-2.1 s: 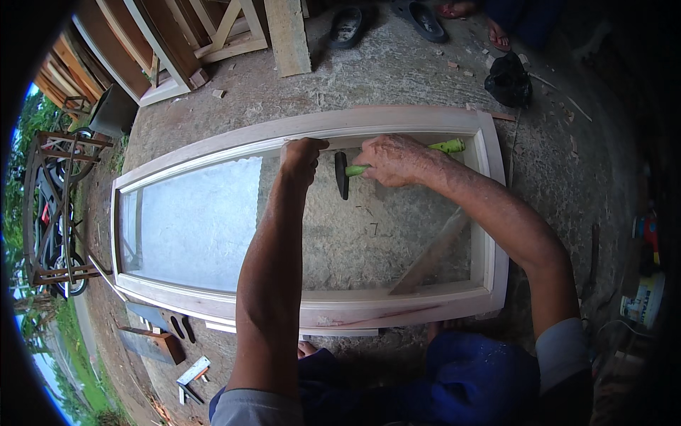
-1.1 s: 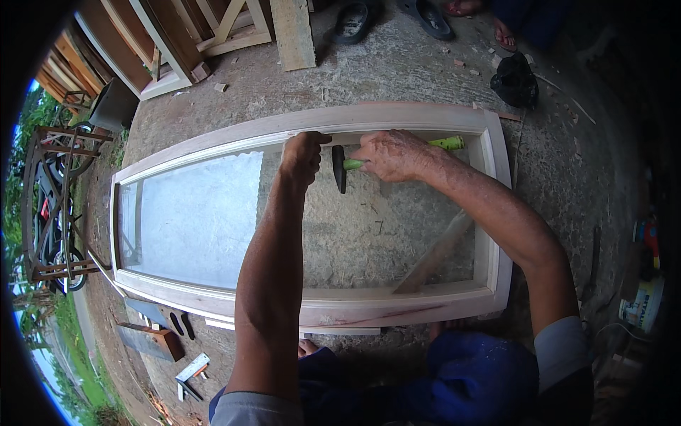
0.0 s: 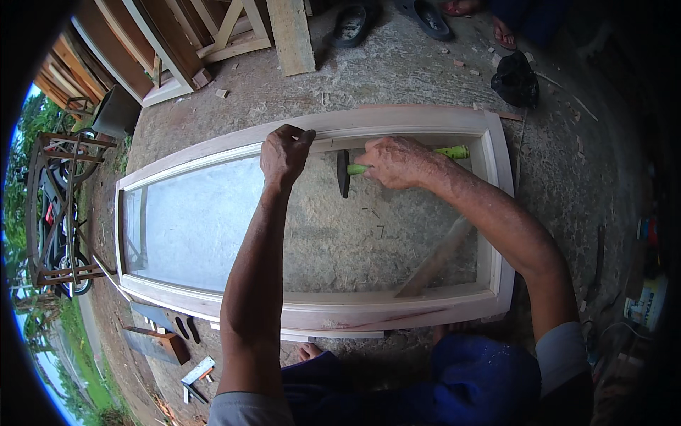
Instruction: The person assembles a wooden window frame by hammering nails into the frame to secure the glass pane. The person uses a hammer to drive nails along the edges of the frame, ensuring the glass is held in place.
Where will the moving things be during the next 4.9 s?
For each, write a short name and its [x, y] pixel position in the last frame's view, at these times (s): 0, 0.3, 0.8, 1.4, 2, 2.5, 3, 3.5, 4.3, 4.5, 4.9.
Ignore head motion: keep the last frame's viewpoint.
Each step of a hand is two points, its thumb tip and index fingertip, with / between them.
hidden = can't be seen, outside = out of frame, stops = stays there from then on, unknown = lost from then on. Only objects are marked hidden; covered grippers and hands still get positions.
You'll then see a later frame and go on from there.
hammer with green handle: [359, 168] [363, 162] [338, 117] [335, 142] [350, 156] [346, 155] [342, 154] [340, 158] [333, 125] [333, 165] [331, 168]
left hand: [315, 134]/[301, 130] [321, 130]/[304, 116] [310, 128]/[294, 121] [310, 130]/[294, 122] [332, 133]/[305, 110] [333, 135]/[304, 111] [331, 134]/[301, 111] [315, 129]/[302, 114] [309, 133]/[294, 116] [308, 129]/[293, 112] [311, 130]/[297, 116]
right hand: [368, 176]/[365, 169] [373, 170]/[369, 162] [346, 120]/[344, 118] [344, 148]/[338, 139] [372, 157]/[358, 151] [369, 155]/[354, 149] [362, 157]/[352, 150] [356, 164]/[347, 155] [343, 137]/[340, 132] [353, 171]/[338, 160] [350, 165]/[335, 158]

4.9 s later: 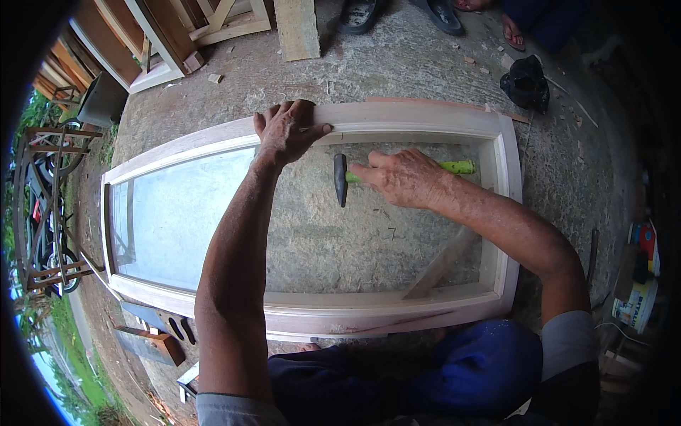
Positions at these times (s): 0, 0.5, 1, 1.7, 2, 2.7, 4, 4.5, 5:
hammer with green handle: [353, 177] [356, 181] [355, 180] [354, 165] [351, 159] [456, 159] [520, 242] [163, 276] [161, 230]
small metal nail: hidden hidden hidden hidden hidden [402, 216] hidden [148, 206] [157, 185]
left hand: [329, 130]/[311, 112] [330, 131]/[311, 112] [326, 130]/[306, 111] [330, 133]/[311, 114] [330, 134]/[309, 114] [390, 198]/[391, 194] [247, 257]/[239, 258] [146, 202]/[142, 209] [155, 180]/[153, 183]
right hand: [376, 175]/[358, 164] [374, 168]/[360, 161] [364, 181]/[359, 173] [370, 173]/[363, 162] [369, 167]/[356, 156] [466, 173]/[454, 145] [529, 267]/[520, 221] [169, 287]/[166, 264] [164, 239]/[167, 225]

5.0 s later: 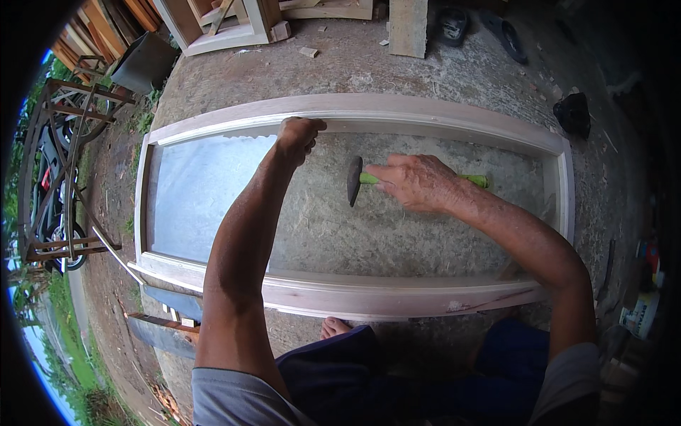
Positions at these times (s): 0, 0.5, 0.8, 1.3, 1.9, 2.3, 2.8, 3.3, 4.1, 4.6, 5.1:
hammer with green handle: [368, 178] [339, 158] [331, 146] [334, 143] [341, 143] [342, 142] [336, 144] [329, 144] [330, 134] [333, 133] [326, 145]
left hand: [325, 124]/[319, 127] [325, 123]/[319, 126] [320, 117]/[314, 123] [321, 117]/[317, 123] [325, 116]/[321, 121] [325, 116]/[321, 122] [317, 113]/[304, 94] [323, 121]/[303, 94] [322, 118]/[304, 96] [321, 116]/[306, 93] [310, 112]/[300, 93]
right hand: [382, 188]/[374, 174] [350, 164]/[349, 157] [344, 151]/[339, 145] [347, 150]/[339, 143] [354, 149]/[349, 140] [355, 148]/[350, 140] [348, 149]/[343, 143] [341, 149]/[338, 142] [343, 140]/[339, 133] [344, 138]/[343, 133] [338, 147]/[335, 139]

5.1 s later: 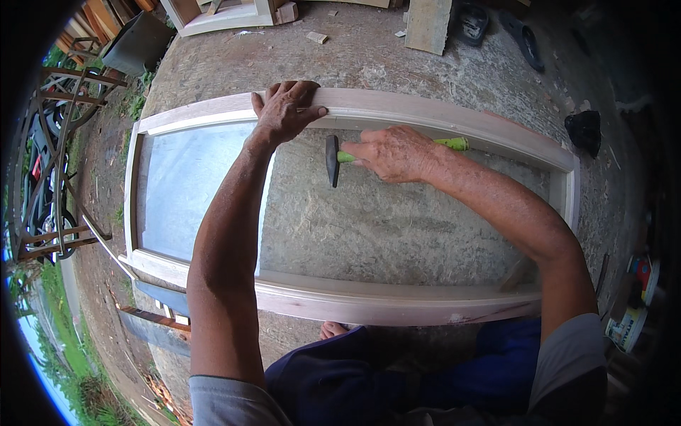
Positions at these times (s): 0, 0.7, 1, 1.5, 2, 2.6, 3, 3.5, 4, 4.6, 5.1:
hammer with green handle: [346, 157] [351, 103] [347, 106] [349, 165] [343, 151] [349, 139] [344, 141] [354, 172] [517, 347] [558, 371] [576, 366]
right hand: [361, 161]/[357, 151] [356, 106]/[363, 109] [354, 114]/[362, 116] [366, 168]/[356, 154] [357, 156]/[358, 148] [364, 153]/[361, 143] [354, 163]/[353, 151] [376, 184]/[363, 166] [526, 353]/[523, 333] [561, 370]/[562, 361] [577, 367]/[579, 356]

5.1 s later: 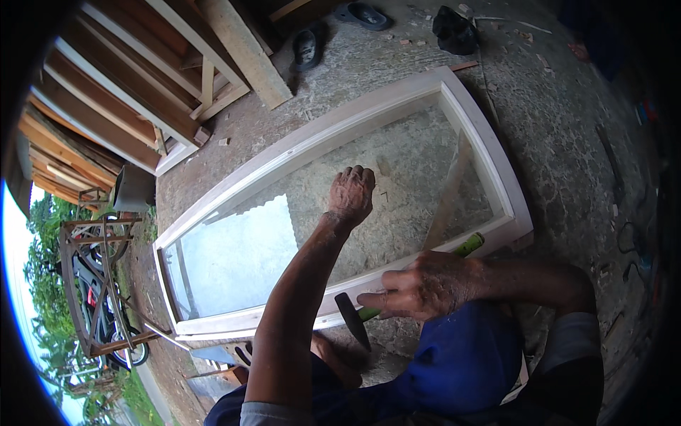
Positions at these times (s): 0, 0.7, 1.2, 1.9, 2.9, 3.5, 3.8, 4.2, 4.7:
hammer with green handle: [368, 312] [187, 324] [169, 284] [166, 263] [166, 255] stops
left hand: [367, 185]/[366, 182] [157, 275]/[157, 281] [163, 248]/[162, 251] [163, 247]/[161, 250] [162, 244]/[163, 246] [162, 245]/[161, 248] [162, 245]/[162, 247] [160, 244]/[162, 245] [157, 242]/[151, 237]
right hand: [389, 315]/[361, 296] [192, 328]/[184, 318] [170, 286]/[168, 279] [166, 264]/[169, 259] [165, 256]/[168, 251] stops

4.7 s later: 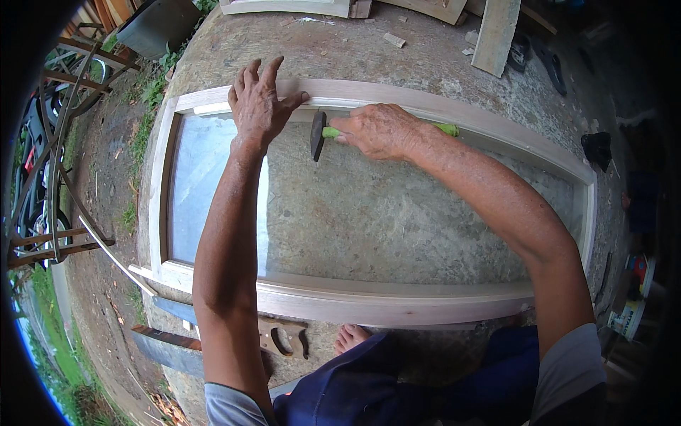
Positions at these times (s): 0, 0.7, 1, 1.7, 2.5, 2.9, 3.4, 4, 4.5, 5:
hammer with green handle: [332, 132] [324, 87] [328, 123] [331, 122] [327, 124] [321, 128] [322, 124] [468, 197] [579, 313] hidden
left hand: [303, 93]/[279, 70] [306, 95]/[287, 75] [307, 99]/[287, 78] [311, 94]/[291, 76] [310, 97]/[288, 77] [307, 96]/[286, 77] [306, 97]/[286, 78] [356, 126]/[345, 92] [496, 280]/[489, 260] [567, 275]/[574, 248]
right hand: [342, 142]/[348, 136] [331, 91]/[342, 102] [335, 130]/[343, 126] [341, 137]/[344, 130] [336, 138]/[341, 129] [330, 146]/[334, 137] [329, 145]/[336, 134] [481, 215]/[473, 186] [577, 326]/[584, 304] [573, 364]/[580, 353]

